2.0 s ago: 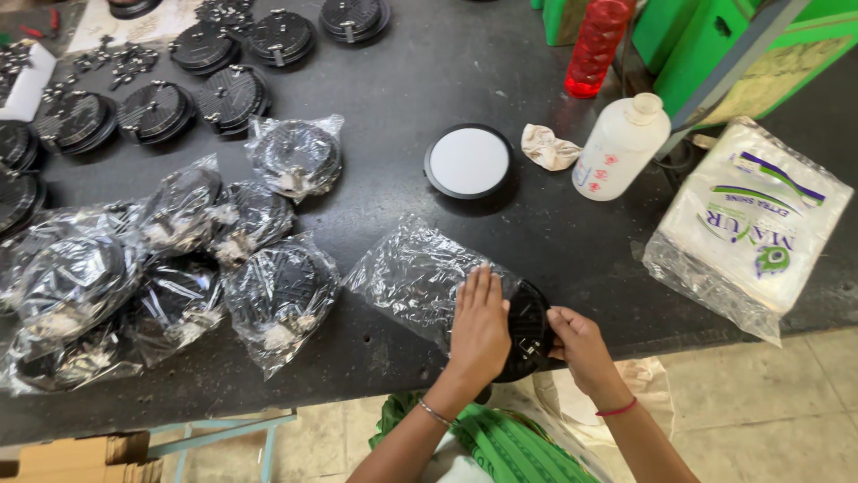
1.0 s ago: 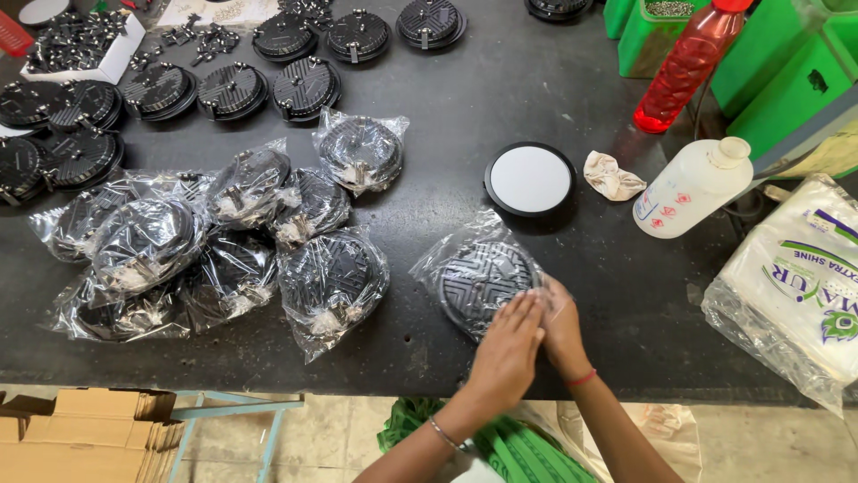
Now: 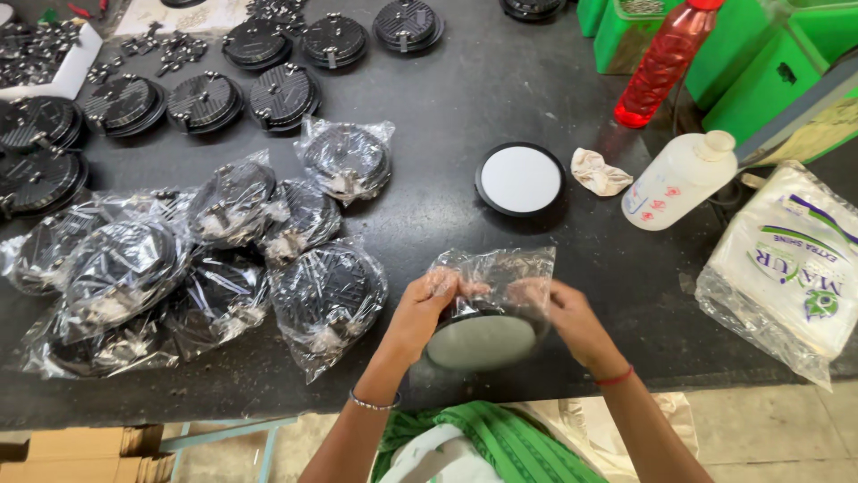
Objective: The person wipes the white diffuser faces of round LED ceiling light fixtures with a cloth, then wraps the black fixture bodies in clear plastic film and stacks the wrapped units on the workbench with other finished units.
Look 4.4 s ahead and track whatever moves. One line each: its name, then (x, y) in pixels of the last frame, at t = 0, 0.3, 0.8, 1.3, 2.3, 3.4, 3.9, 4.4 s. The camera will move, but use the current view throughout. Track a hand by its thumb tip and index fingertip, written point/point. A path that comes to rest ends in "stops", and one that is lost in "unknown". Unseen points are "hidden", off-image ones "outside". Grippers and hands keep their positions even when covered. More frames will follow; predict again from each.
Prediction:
round black LED fixture with white face: (483, 335) (477, 355) (474, 355) (489, 357) (483, 356) (390, 226) stops
clear plastic bag: (491, 302) (481, 331) (472, 333) (487, 341) (480, 341) (390, 224) stops
left hand: (455, 281)/(467, 295) (448, 285)/(463, 283) (452, 278)/(451, 267) (489, 310)/(477, 296) (457, 314)/(451, 283) (421, 361)/(427, 342) (502, 357)/(488, 321) (466, 343)/(443, 315)
right hand: (534, 294)/(520, 292) (495, 313)/(476, 308) (480, 309)/(469, 310) (483, 305)/(477, 304) (492, 320)/(483, 303) (467, 402)/(453, 409) (619, 427)/(615, 429) (583, 377)/(585, 356)

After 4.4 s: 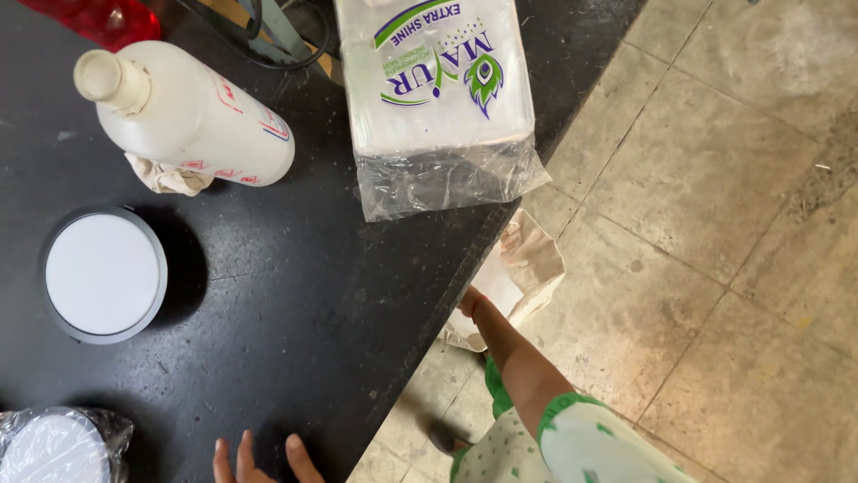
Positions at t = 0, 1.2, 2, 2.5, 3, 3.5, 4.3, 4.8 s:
round black LED fixture with white face: (103, 275) (103, 275) (103, 275) (103, 275) (103, 275) (90, 276) (395, 298) (387, 308)
clear plastic bag: hidden (381, 334) (276, 385) (265, 399) (258, 407) (226, 439) (249, 418) (241, 438)
left hand: (288, 430)/(242, 436) (299, 385)/(307, 382) (179, 424)/(195, 409) (203, 420)/(177, 408) (214, 443)/(113, 455) (313, 351)/(217, 365) (297, 353)/(278, 351) (321, 385)/(294, 392)
right hand: (441, 275)/(428, 254) (506, 274)/(495, 273) (347, 338)/(333, 335) (315, 416)/(233, 365) (346, 336)/(295, 302) (160, 230)/(105, 241) (407, 224)/(405, 239) (402, 236)/(399, 251)

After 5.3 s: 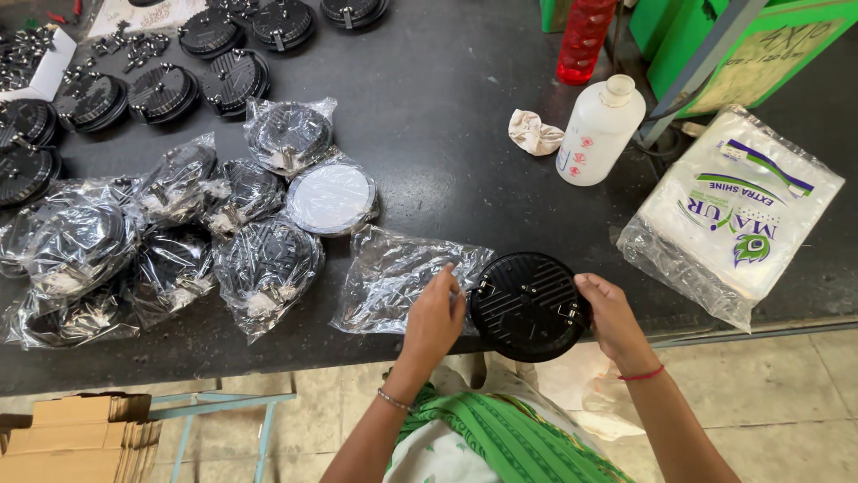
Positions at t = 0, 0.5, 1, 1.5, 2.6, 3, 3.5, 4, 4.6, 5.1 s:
round black LED fixture with white face: (528, 306) (526, 312) (490, 289) (458, 279) (458, 316) (459, 304) (453, 305) (461, 303) (455, 311) (458, 303)
clear plastic bag: (406, 282) (424, 259) (460, 277) (461, 279) (451, 290) (454, 283) (441, 283) (455, 287) (451, 299) (450, 295)
left hand: (459, 294)/(450, 269) (493, 300)/(488, 283) (532, 303)/(528, 267) (486, 365)/(467, 299) (408, 251)/(424, 251) (426, 244)/(419, 213) (425, 240)/(398, 217) (442, 273)/(436, 246) (449, 267)/(435, 255) (442, 257)/(454, 244)
right hand: (581, 280)/(567, 286) (571, 286)/(556, 290) (549, 288)/(535, 285) (502, 267)/(505, 259) (474, 268)/(461, 273) (470, 261)/(452, 263) (456, 269)/(448, 271) (463, 262)/(460, 263) (462, 262)/(453, 259) (467, 272)/(468, 254)

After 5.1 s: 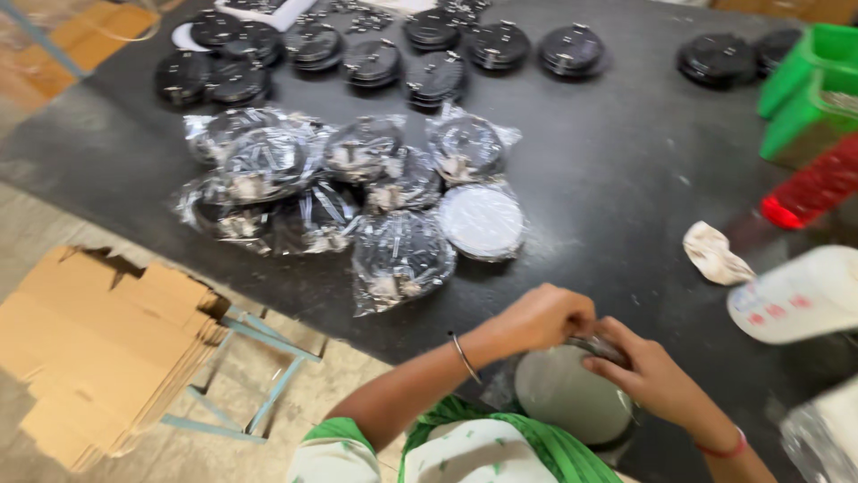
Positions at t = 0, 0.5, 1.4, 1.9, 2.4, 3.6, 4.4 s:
round black LED fixture with white face: (574, 392) (489, 218) (475, 215) stops
clear plastic bag: (570, 380) (495, 223) (475, 217) stops
round black LED fixture with white face: (239, 82) (239, 82) (239, 82) (238, 82) hidden (694, 349) (668, 352)
round black LED fixture with white face: hidden hidden hidden (224, 84) hidden (571, 261) (550, 302)
crumpled white cloth: (716, 254) (716, 254) (716, 254) (716, 254) (716, 254) (716, 254) (695, 243)
left hand: (570, 333)/(589, 328) (438, 306)/(440, 286) (207, 84)/(190, 95) (228, 73)/(228, 77) unknown
right hand: (588, 362)/(593, 343) (528, 261)/(539, 249) (510, 242)/(514, 244) (547, 283)/(550, 286) (491, 272)/(494, 267) (667, 383)/(687, 347) (697, 261)/(688, 229)

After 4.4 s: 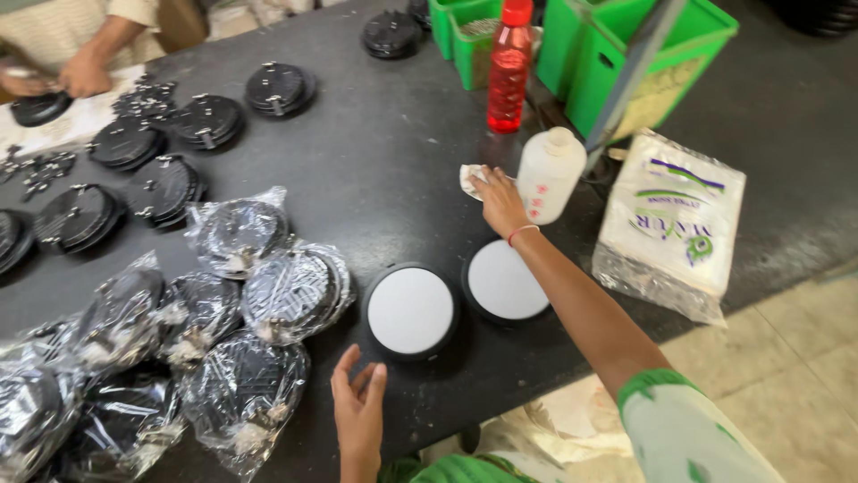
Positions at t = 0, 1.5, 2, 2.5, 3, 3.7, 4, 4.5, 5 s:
round black LED fixture with white face: (410, 311) (410, 311) (410, 311) (394, 320) (392, 317) (401, 321) (400, 319) (404, 319) (390, 248)
crumpled white cloth: (476, 180) (580, 220) (545, 116) (429, 291) (360, 325) (430, 274) (427, 344) (386, 361) (552, 272)
white plastic bottle: (550, 176) (611, 151) (547, 159) (557, 160) stops
left hand: (380, 370)/(356, 351) (353, 378)/(345, 363) (381, 365)/(370, 350) (385, 350)/(367, 319) (381, 360)/(372, 323) (389, 359)/(377, 320) (386, 357)/(374, 319) (363, 341)/(372, 316) (419, 323)/(401, 305)
right hand: (487, 191)/(465, 173) (600, 167)/(598, 168) (543, 107)/(559, 105) (436, 314)/(432, 290) (394, 346)/(362, 328) (438, 304)/(417, 280) (445, 365)/(422, 340) (424, 376)/(383, 360) (567, 298)/(555, 274)

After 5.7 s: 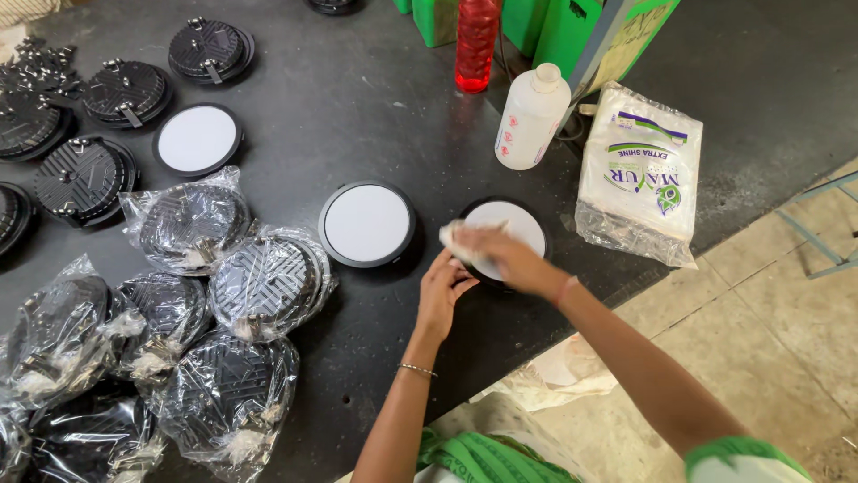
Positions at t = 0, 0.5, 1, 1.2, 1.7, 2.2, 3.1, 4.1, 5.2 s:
round black LED fixture with white face: (197, 140) (197, 140) (197, 140) (197, 140) (196, 138) (276, 129) (418, 142) (434, 125) (438, 122)
crumpled white cloth: (464, 241) (512, 205) (505, 238) (498, 219) (474, 323) (454, 279) (379, 144) (455, 200) (461, 202)
left hand: (457, 263)/(460, 242) (465, 264)/(452, 239) (461, 261)/(453, 240) (465, 258)/(458, 239) (188, 150)/(175, 151) (253, 147)/(240, 129) (377, 159)/(382, 143) (418, 151)/(404, 136) (85, 128)/(62, 121)
right hand: (497, 257)/(461, 241) (536, 220)/(515, 203) (531, 262)/(505, 242) (517, 242)/(495, 227) (500, 328)/(476, 309) (474, 289)/(461, 267) (391, 154)/(371, 144) (482, 205)/(462, 191) (480, 214)/(468, 195)

